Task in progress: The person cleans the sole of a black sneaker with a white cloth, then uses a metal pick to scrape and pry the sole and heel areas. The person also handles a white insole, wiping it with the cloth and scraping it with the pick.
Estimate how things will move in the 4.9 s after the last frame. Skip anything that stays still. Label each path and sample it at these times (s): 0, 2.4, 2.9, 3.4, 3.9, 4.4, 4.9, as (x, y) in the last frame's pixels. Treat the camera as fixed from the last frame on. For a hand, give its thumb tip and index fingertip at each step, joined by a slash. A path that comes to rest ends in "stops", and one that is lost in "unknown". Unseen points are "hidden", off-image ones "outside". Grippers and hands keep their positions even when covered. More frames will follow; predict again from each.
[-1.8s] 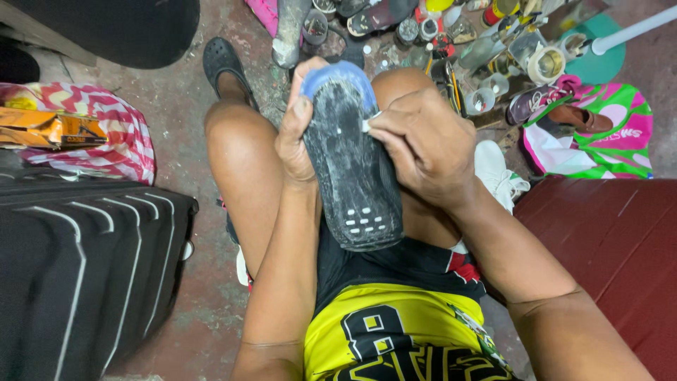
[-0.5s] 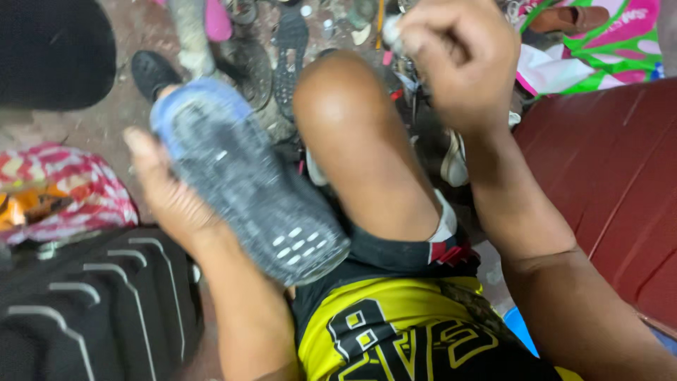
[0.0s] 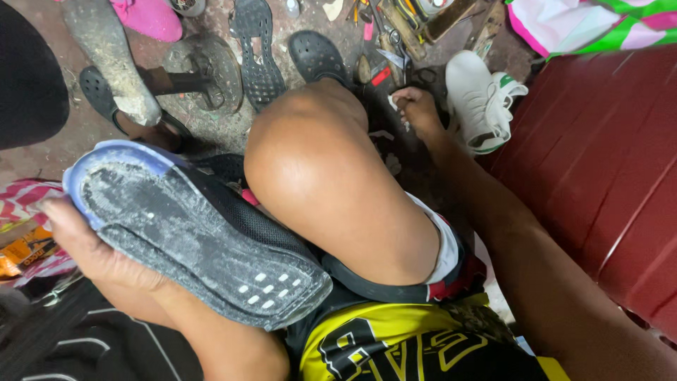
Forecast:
black sneaker with blue heel: (196, 233) (211, 201) (214, 211) (223, 268) (230, 266) (224, 270) (223, 274)
metal scissors used as a pick: (404, 64) hidden (413, 66) (473, 18) (240, 232) (264, 246) (250, 234)
left hand: (73, 220)/(91, 195) (98, 152)/(134, 130) (87, 165)/(128, 135) (92, 225)/(116, 187) (98, 218)/(122, 187) (98, 227)/(128, 196) (109, 231)/(123, 200)
right hand: (389, 92)/(386, 90) (386, 102)/(395, 91) (396, 78)/(400, 67) (416, 46)/(414, 43) (196, 274)/(196, 272) (215, 277)/(219, 277) (208, 271)/(210, 275)

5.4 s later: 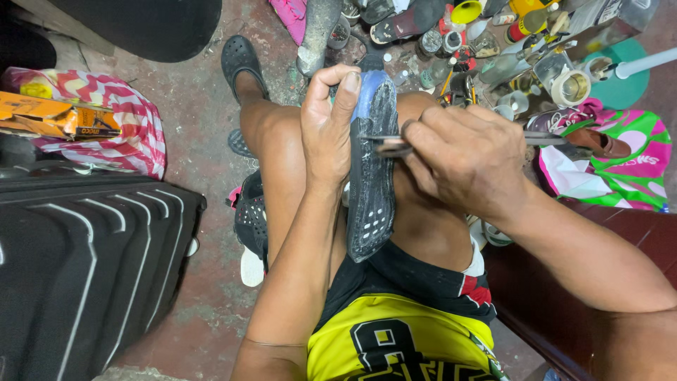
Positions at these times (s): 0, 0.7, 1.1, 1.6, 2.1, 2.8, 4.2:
black sneaker with blue heel: (371, 166) (374, 164) (372, 165) (372, 165) (368, 164) (398, 171) (399, 170)
metal scissors used as a pick: (460, 141) (463, 143) (456, 147) (454, 148) (452, 152) (459, 143) (482, 180)
left hand: (351, 81)/(356, 75) (349, 80)/(355, 75) (343, 78)/(356, 77) (343, 80)/(356, 80) (329, 77)/(355, 80) (357, 84)/(387, 70) (356, 89)/(380, 83)
right hand: (405, 142)/(422, 136) (405, 146)/(423, 140) (404, 152)/(420, 146) (398, 152)/(419, 149) (399, 162)/(418, 156) (412, 140)/(435, 134) (414, 181)/(434, 172)

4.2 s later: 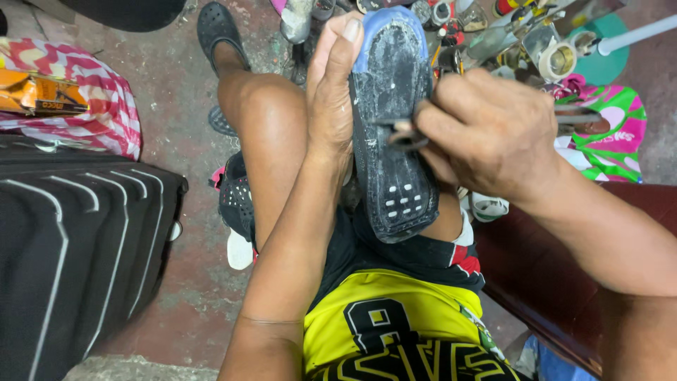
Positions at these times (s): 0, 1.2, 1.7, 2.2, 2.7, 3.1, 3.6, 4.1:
black sneaker with blue heel: (392, 125) (398, 128) (391, 132) (402, 130) (403, 132) (400, 136) (402, 142) (400, 146)
metal scissors used as a pick: (481, 126) (481, 154) (468, 138) (506, 109) (514, 112) (495, 162) (494, 177) (496, 173)
left hand: (348, 31)/(372, 28) (357, 35)/(372, 31) (332, 43)/(361, 25) (358, 45)/(367, 38) (374, 48)/(373, 39) (360, 51)/(366, 52) (360, 58)/(368, 53) (356, 59)/(368, 53)
right hand: (410, 132)/(432, 119) (415, 165)/(432, 152) (410, 154)/(430, 142) (441, 116)/(456, 98) (442, 123)/(454, 101) (436, 175)/(441, 162) (436, 187)/(441, 174) (431, 197)/(437, 181)

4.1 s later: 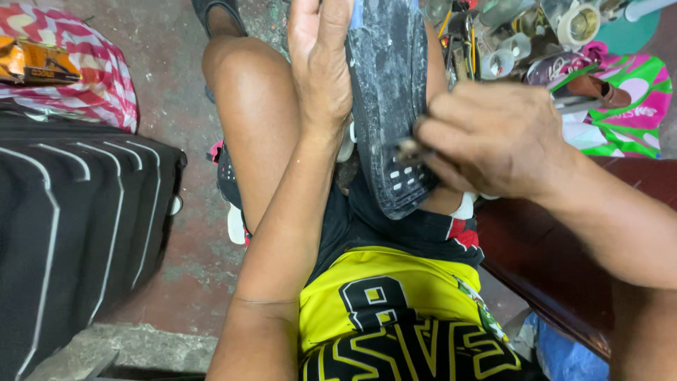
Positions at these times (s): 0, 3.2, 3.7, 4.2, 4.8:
black sneaker with blue heel: (389, 101) hidden hidden (361, 92) (367, 83)
metal scissors used as a pick: (489, 127) (474, 137) (501, 92) (488, 34) (473, 97)
right hand: (420, 155)/(425, 136) (413, 166)/(412, 151) (452, 104)/(467, 94) (441, 49)/(462, 44) (426, 87)/(446, 81)

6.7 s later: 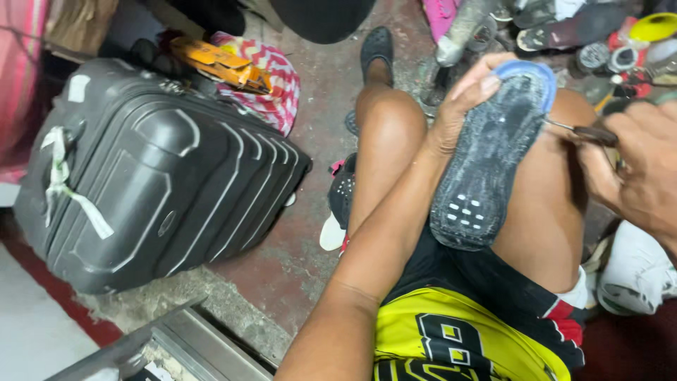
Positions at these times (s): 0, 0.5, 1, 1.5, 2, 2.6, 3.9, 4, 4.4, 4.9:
black sneaker with blue heel: (491, 155) (490, 152) (500, 155) (505, 155) (511, 157) (508, 156) (496, 157) (494, 160) (499, 124) (519, 122)
metal scissors used as a pick: (624, 142) (627, 141) (645, 150) (650, 178) (656, 162) (647, 165) (617, 181) (618, 171) (663, 128) (664, 119)
left hand: (493, 77)/(516, 61) (495, 76)/(521, 61) (499, 80)/(527, 61) (507, 84)/(528, 67) (513, 87)/(531, 69) (509, 86)/(527, 73) (495, 75)/(515, 60) (494, 80)/(508, 54) (506, 30)/(523, 23) (516, 46)/(535, 23)
right hand: (581, 142)/(598, 144) (586, 146)/(592, 144) (603, 147)/(622, 145) (593, 160)/(619, 162) (604, 152)/(629, 155) (598, 155)/(620, 153) (559, 172)/(586, 171) (569, 165)/(596, 166) (612, 131)/(640, 128) (598, 121)/(629, 119)

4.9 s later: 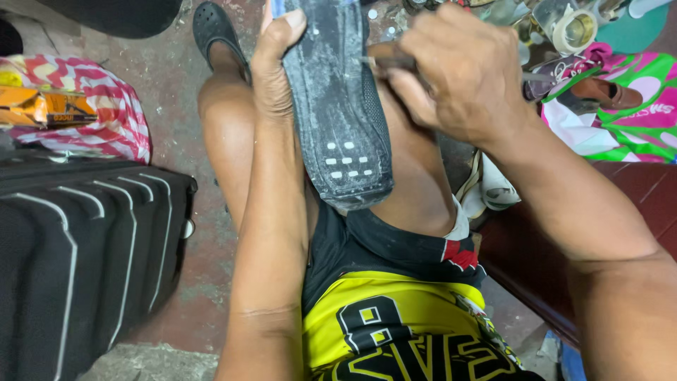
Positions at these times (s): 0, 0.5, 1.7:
black sneaker with blue heel: (335, 95) (341, 101) (340, 110)
metal scissors used as a pick: (439, 66) (454, 109) (449, 133)
left hand: (293, 19)/outside (303, 19)/outside (294, 34)/(304, 19)
right hand: (393, 79)/(414, 73) (383, 111)/(409, 101) (393, 143)/(420, 133)

